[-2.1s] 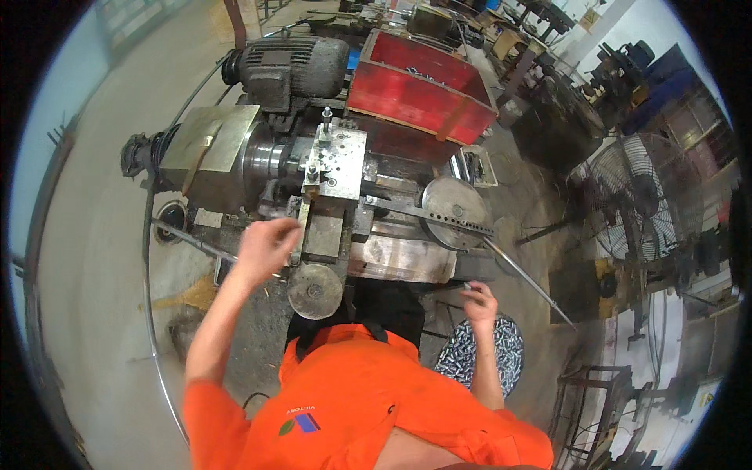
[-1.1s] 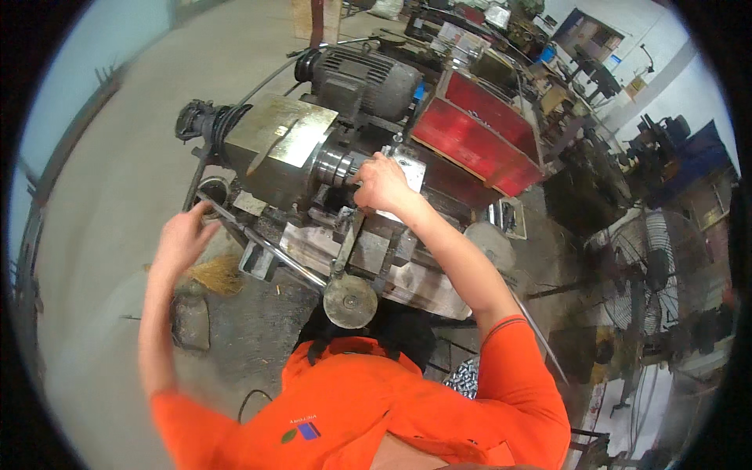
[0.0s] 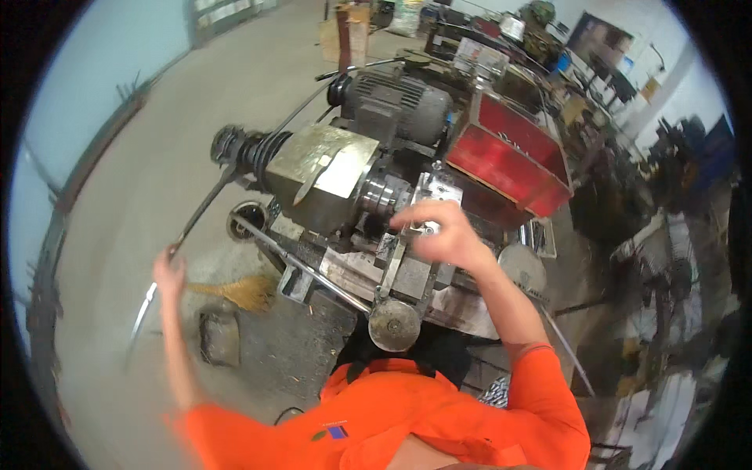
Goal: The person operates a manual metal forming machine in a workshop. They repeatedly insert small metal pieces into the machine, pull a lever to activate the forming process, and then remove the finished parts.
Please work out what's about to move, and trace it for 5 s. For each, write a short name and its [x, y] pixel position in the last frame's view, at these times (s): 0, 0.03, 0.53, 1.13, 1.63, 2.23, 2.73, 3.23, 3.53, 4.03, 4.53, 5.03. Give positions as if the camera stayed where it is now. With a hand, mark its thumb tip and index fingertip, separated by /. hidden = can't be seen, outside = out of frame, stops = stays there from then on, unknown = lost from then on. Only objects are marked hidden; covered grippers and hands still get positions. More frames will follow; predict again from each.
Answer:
long curved metal lever: [186, 233] [189, 229] [209, 245] [209, 245] [209, 245] [209, 245] [209, 245] [209, 245] [209, 245] [209, 245] [209, 245] [222, 273]
steel feed lever on large disc: [566, 345] [566, 345] [566, 345] [570, 353] [517, 362] [508, 360] [553, 352] [565, 354] stops
sliding steel tool block: [439, 194] [439, 194] [439, 194] [439, 194] [437, 213] stops
small metal piece: hidden hidden [391, 203] [391, 203] [391, 203] [391, 203] [391, 203] [391, 203] [391, 203] [391, 203] [387, 200] [452, 166]
left hand: [172, 255]/[168, 248] [182, 256]/[177, 250] [274, 280]/[271, 273] [254, 234]/[253, 241] [257, 232]/[264, 240] [259, 230]/[265, 241] [265, 232]/[269, 243] [284, 281]/[272, 277] [293, 283]/[283, 283] [284, 292]/[276, 284] [173, 257]/[171, 257] [229, 298]/[216, 310]
right hand: [419, 241]/[400, 226] [439, 257]/[419, 245] [626, 462]/[614, 464] [554, 335]/[564, 322] [506, 390]/[512, 387] [490, 394]/[494, 386] [551, 364]/[566, 349] [546, 359]/[566, 346] [545, 355]/[566, 345] [528, 325]/[544, 307] [392, 222]/[390, 212] [400, 220]/[402, 215]

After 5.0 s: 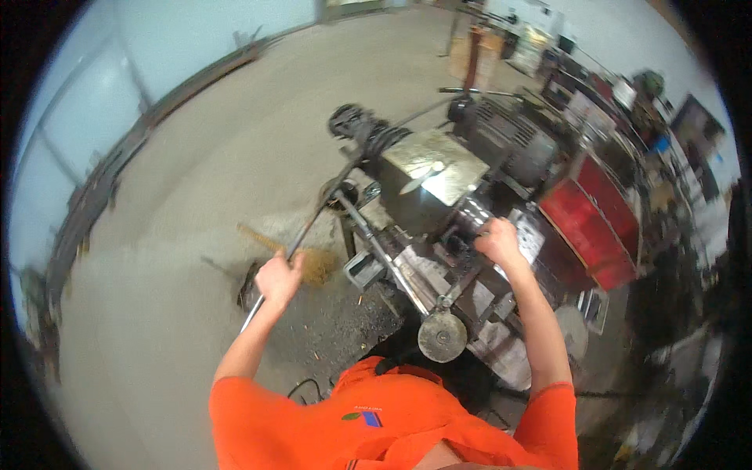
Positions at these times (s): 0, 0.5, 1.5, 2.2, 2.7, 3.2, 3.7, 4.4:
long curved metal lever: [304, 229] [298, 238] [322, 218] [322, 218] [322, 218] [322, 218] [322, 218] [301, 224]
small metal piece: [539, 209] [600, 199] hidden hidden hidden hidden hidden hidden
small metal piece: hidden hidden hidden hidden [511, 389] [479, 335] [466, 299] [474, 225]
left hand: [297, 255]/[279, 261] [305, 262]/[287, 259] [411, 266]/[408, 261] [406, 260]/[405, 254] [460, 290]/[457, 288] [494, 337]/[483, 346] [457, 304]/[450, 306] [285, 269]/[274, 258]
right hand: [480, 243]/[483, 240] [586, 227]/[591, 205] [496, 439]/[499, 435] [497, 427]/[496, 427] [507, 411]/[514, 395] [482, 367]/[488, 349] [480, 328]/[479, 311] [478, 245]/[475, 234]

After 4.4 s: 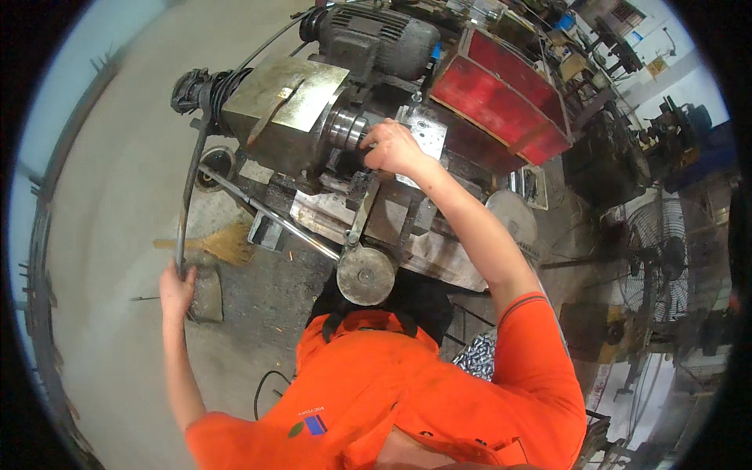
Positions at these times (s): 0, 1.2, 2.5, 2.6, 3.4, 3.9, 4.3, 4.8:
long curved metal lever: [184, 217] [161, 202] [161, 202] [161, 202] [161, 202] [161, 202] [165, 191] [181, 211]
steel feed lever on large disc: hidden [560, 323] [505, 317] [508, 318] [560, 310] stops
left hand: [193, 270]/[180, 264] [242, 231]/[242, 220] [230, 179]/[231, 190] [230, 180]/[231, 191] [266, 227]/[254, 230] [259, 238]/[250, 228] [172, 208]/[169, 197] [186, 248]/[175, 259]
right hand: [374, 159]/[367, 148] [539, 287]/[545, 273] [488, 351]/[502, 337] [501, 347]/[519, 333] [467, 318]/[476, 304] [486, 267]/[490, 248] [372, 160]/[370, 149] [368, 153]/[373, 144]

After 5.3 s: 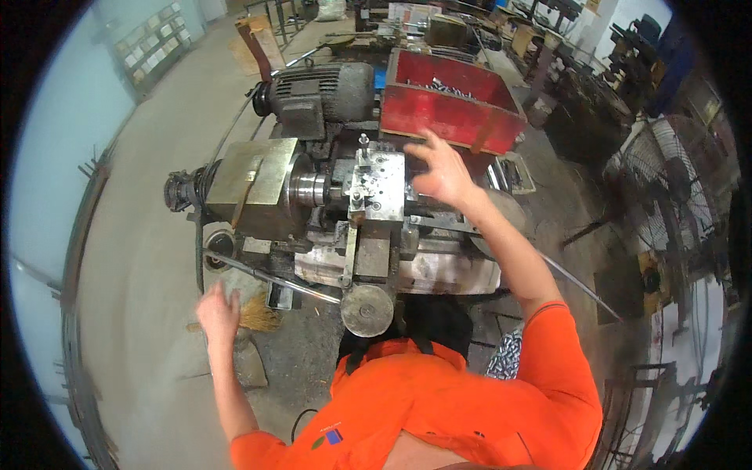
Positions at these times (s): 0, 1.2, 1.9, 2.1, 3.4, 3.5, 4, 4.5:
long curved metal lever: [199, 264] [199, 300] [199, 300] [199, 300] [206, 296] [183, 299] [172, 288] [172, 288]
small metal piece: hidden hidden [390, 271] [388, 275] [333, 191] stops
left hand: [237, 293]/[223, 285] [311, 266]/[306, 262] [385, 263]/[397, 277] [389, 271]/[382, 285] [203, 347]/[199, 350] [174, 344]/[171, 345] [202, 294]/[196, 287] [262, 297]/[257, 288]
right hand: [423, 179]/[411, 144] [524, 327]/[527, 326] [408, 296]/[390, 277] [401, 300]/[385, 284] [340, 196]/[346, 192] [342, 197]/[350, 194] [370, 209]/[359, 197] [535, 266]/[535, 250]

